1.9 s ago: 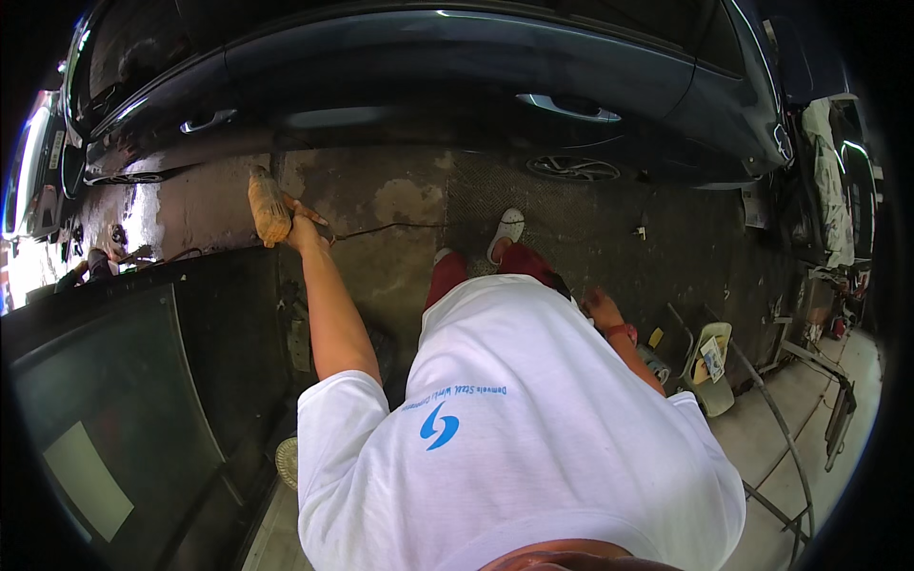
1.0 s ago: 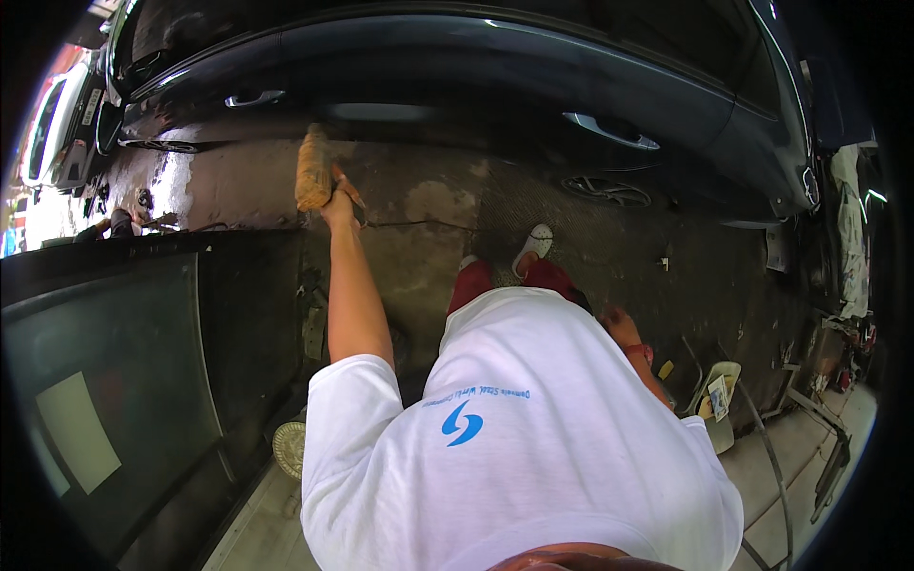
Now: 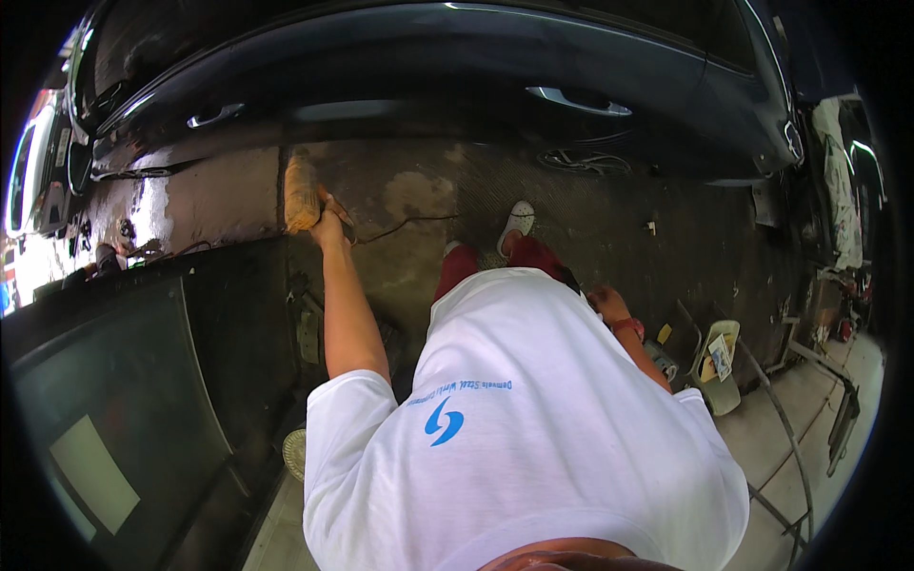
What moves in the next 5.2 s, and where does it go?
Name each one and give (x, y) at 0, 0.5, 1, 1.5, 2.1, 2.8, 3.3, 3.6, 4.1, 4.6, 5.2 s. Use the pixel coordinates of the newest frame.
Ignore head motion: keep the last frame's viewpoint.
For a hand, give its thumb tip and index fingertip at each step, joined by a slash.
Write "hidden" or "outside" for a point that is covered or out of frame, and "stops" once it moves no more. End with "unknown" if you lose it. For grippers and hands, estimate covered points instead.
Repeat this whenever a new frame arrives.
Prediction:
orange corded heat gun: (300, 196) (317, 184) (446, 183) (708, 242) (873, 262) (835, 197) (842, 239) (834, 246) (761, 270) (708, 285) (724, 314)
left hand: (332, 195)/(327, 199) (349, 193)/(348, 197) (467, 211)/(462, 209) (693, 271)/(694, 257) (866, 282)/(864, 259) (829, 223)/(826, 201) (832, 260)/(833, 245) (824, 264)/(825, 252) (761, 264)/(764, 262) (711, 272)/(713, 280) (728, 314)/(729, 312)
right hand: (587, 295)/(593, 287) (577, 294)/(586, 288) (578, 301)/(584, 292) (617, 303)/(622, 288) (725, 293)/(712, 281) (817, 322)/(817, 317) (851, 326)/(852, 323) (827, 303)/(826, 298) (723, 331)/(712, 336) (712, 298)/(700, 311) (713, 307)/(704, 317)

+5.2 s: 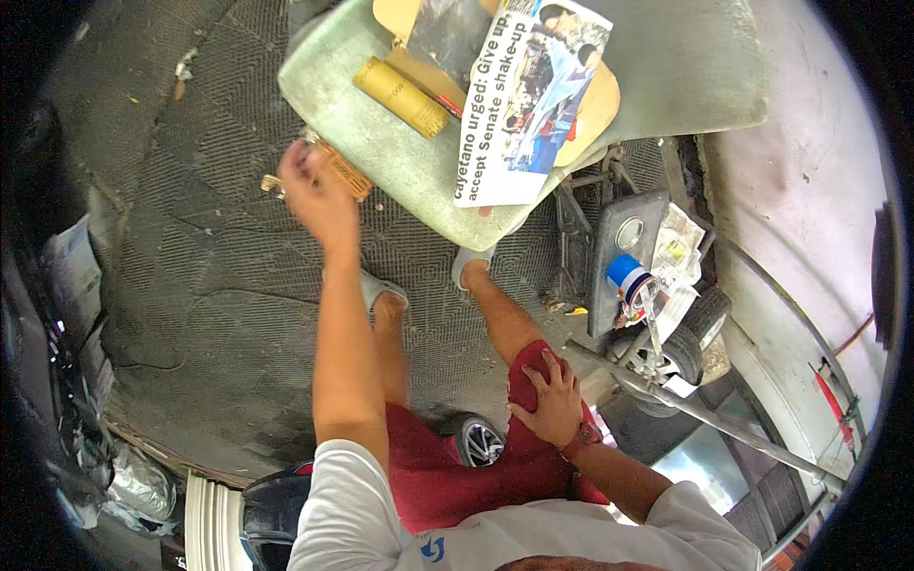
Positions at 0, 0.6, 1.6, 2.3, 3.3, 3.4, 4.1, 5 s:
square metal putty spreader: (446, 40) (410, 30) outside outside (670, 503) (674, 499) (692, 478) (698, 503)
square metal putty spreader: hidden hidden (702, 504) (613, 554) (673, 500) (657, 509) (715, 489) (707, 524)
left hand: (321, 155)/(302, 144) (415, 34)/(370, 32) outside outside (670, 520)/(684, 498) (676, 522)/(690, 500) (697, 505)/(702, 488) (690, 521)/(702, 504)
right hand: (513, 408)/(527, 367) (515, 402)/(530, 364) (695, 499)/(696, 487) (636, 548)/(644, 535) (670, 507)/(663, 496) (662, 512)/(657, 499) (689, 491)/(691, 478) (686, 525)/(708, 524)

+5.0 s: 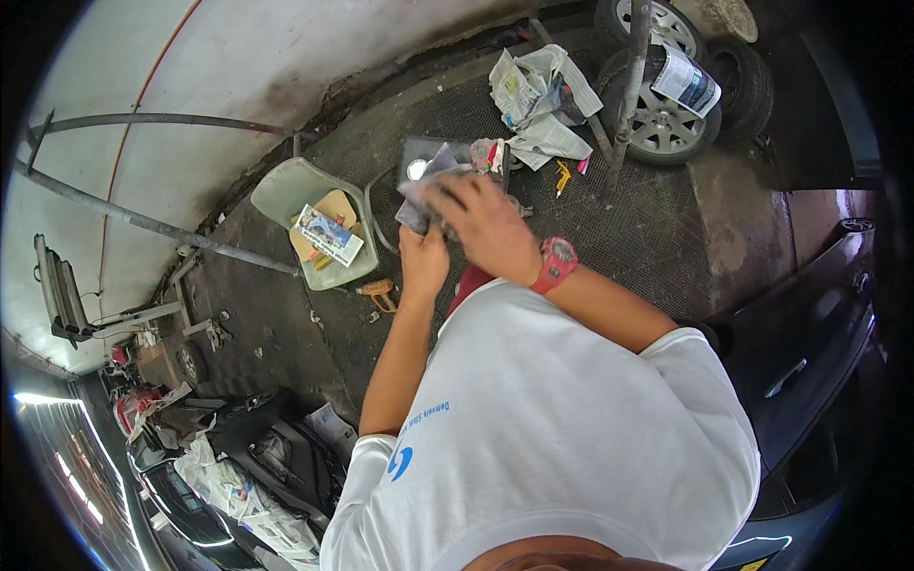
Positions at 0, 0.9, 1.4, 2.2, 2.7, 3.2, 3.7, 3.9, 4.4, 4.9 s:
square metal putty spreader: (424, 200) (450, 224) (440, 225) (450, 209) (444, 217) (456, 249) (414, 245) (394, 215) (398, 219) (405, 191)
square metal putty spreader: (436, 184) (497, 188) (477, 213) (517, 227) (531, 229) (507, 211) (490, 198) (407, 223) (394, 196) (385, 178)
left hand: (441, 211)/(432, 189) (463, 224)/(464, 200) (462, 220)/(467, 206) (430, 242)/(451, 186) (436, 217)/(435, 210) (451, 269)/(439, 248) (401, 233)/(404, 227) (381, 207)/(393, 206) (388, 206)/(400, 213) (394, 184)/(398, 184)
right hand: (468, 209)/(445, 179) (504, 163)/(519, 135) (485, 191)/(493, 156) (518, 197)/(519, 173) (533, 210)/(521, 186) (575, 274)/(576, 272) (490, 202)/(497, 187) (425, 236)/(408, 214) (435, 193)/(441, 201) (444, 174)/(446, 170)

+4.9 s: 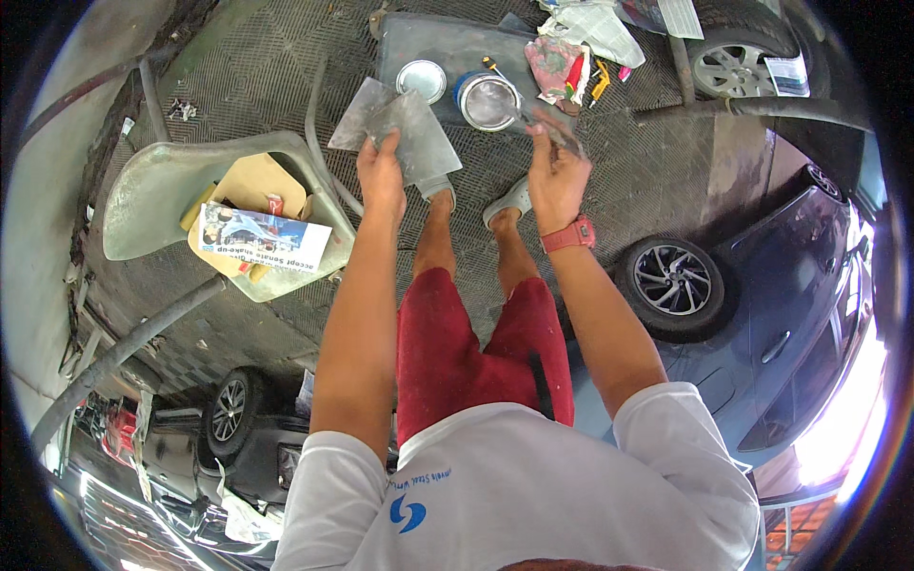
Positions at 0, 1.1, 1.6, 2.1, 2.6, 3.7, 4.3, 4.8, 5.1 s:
square metal putty spreader: (416, 140) (473, 109) (463, 109) (483, 181) (573, 326) (414, 419) (324, 374) (327, 368) (322, 367)
square metal putty spreader: (364, 114) (418, 71) (403, 74) (436, 145) (614, 217) (509, 474) (289, 352) (306, 342) (300, 336)
long metal mixing stick: (547, 126) (548, 222) (562, 199) (557, 107) (539, 131) stops
red hardener tube: (274, 204) (274, 204) (274, 204) (274, 204) (274, 204) (274, 204) (274, 204) (305, 176) (295, 178)
left hand: (393, 131)/(392, 122) (451, 90)/(450, 79) (439, 100)/(435, 91) (456, 174)/(452, 162) (543, 324)/(552, 285) (396, 440)/(369, 400) (312, 386)/(318, 360) (316, 378)/(322, 364) (311, 375)/(318, 360)
right hand: (533, 128)/(529, 117) (578, 273)/(565, 249) (585, 241)/(581, 215) (567, 108)/(563, 111) (636, 233)/(611, 192) (567, 464)/(504, 490) (317, 291)/(327, 290) (312, 184)/(325, 177) (294, 183)/(314, 180)

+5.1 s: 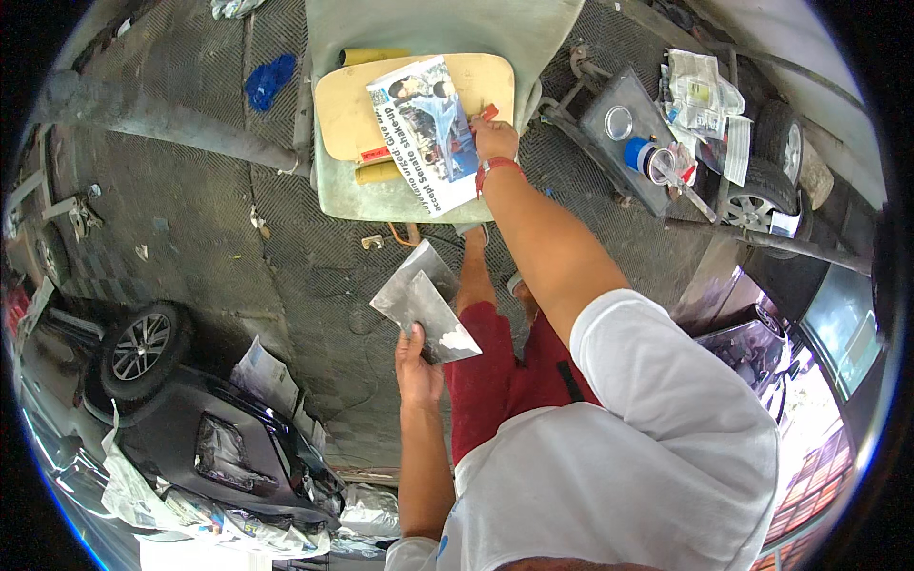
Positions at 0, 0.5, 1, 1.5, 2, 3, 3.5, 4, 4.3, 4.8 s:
square metal putty spreader: (433, 320) (460, 317) (675, 389) (707, 418) (703, 413) (658, 349) (625, 334) (550, 302) (494, 274) (485, 231)
square metal putty spreader: (417, 273) (447, 273) (700, 352) (738, 394) (737, 382) (701, 270) (668, 241) (562, 224) (490, 204) (445, 167)
red hardener tube: (486, 116) (627, 180) (731, 412) (739, 434) (737, 431) (721, 400) (697, 375) (609, 334) (537, 282) (559, 225)
left hand: (415, 326)/(421, 311) (448, 328)/(446, 301) (671, 400)/(675, 367) (711, 426)/(715, 398) (706, 423)/(710, 389) (654, 351)/(658, 308) (609, 326)/(626, 285) (529, 297)/(544, 270) (473, 273)/(486, 253) (459, 234)/(469, 210)
right hand: (468, 119)/(483, 131) (622, 186)/(606, 178) (730, 406)/(717, 394) (731, 433)/(729, 421) (728, 428)/(729, 416) (711, 389)/(716, 378) (686, 367)/(692, 359) (604, 331)/(621, 325) (543, 282)/(556, 275) (564, 225)/(555, 232)

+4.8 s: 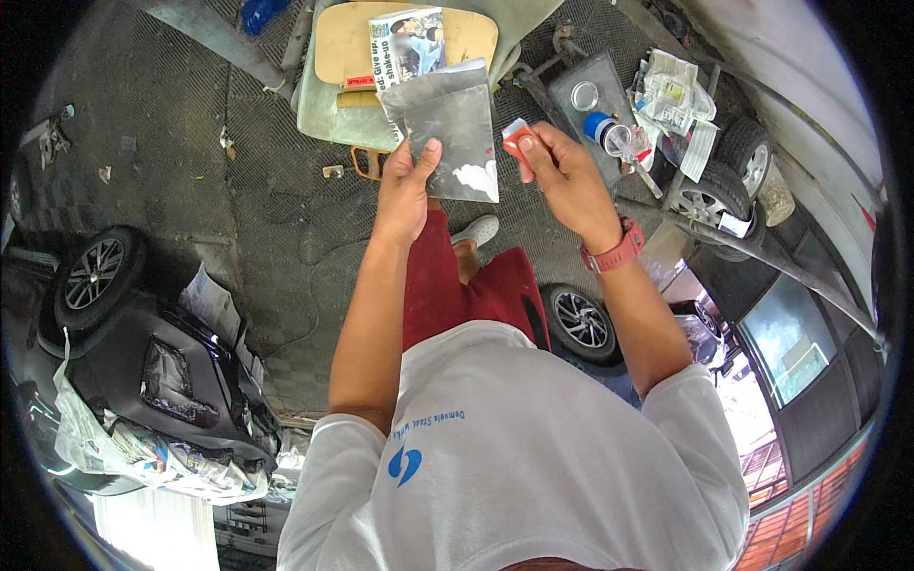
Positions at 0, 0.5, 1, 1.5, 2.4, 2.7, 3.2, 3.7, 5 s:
square metal putty spreader: (456, 143) (475, 151) (493, 168) (481, 168) (402, 186) (516, 219) (643, 348) (646, 408) (691, 385)
square metal putty spreader: (433, 86) (460, 86) (484, 102) (470, 107) (397, 134) (543, 145) (654, 372) (631, 427) (653, 424)
red hardener tube: (520, 140) (536, 154) (547, 174) (538, 172) (460, 50) (460, 50) (460, 50) (460, 50) hidden
left hand: (434, 139)/(444, 125) (461, 142)/(464, 126) (481, 160)/(482, 140) (463, 158)/(467, 142) (385, 186)/(392, 169) (503, 210)/(510, 183) (645, 356)/(657, 325) (651, 415)/(663, 395) (696, 388)/(699, 377)
right hand: (523, 141)/(515, 150) (532, 163)/(537, 158) (543, 181)/(544, 178) (540, 175)/(544, 171) (476, 78)/(473, 76) (569, 171)/(558, 137) (627, 385)/(641, 377) (609, 429)/(636, 428) (643, 420)/(667, 416)

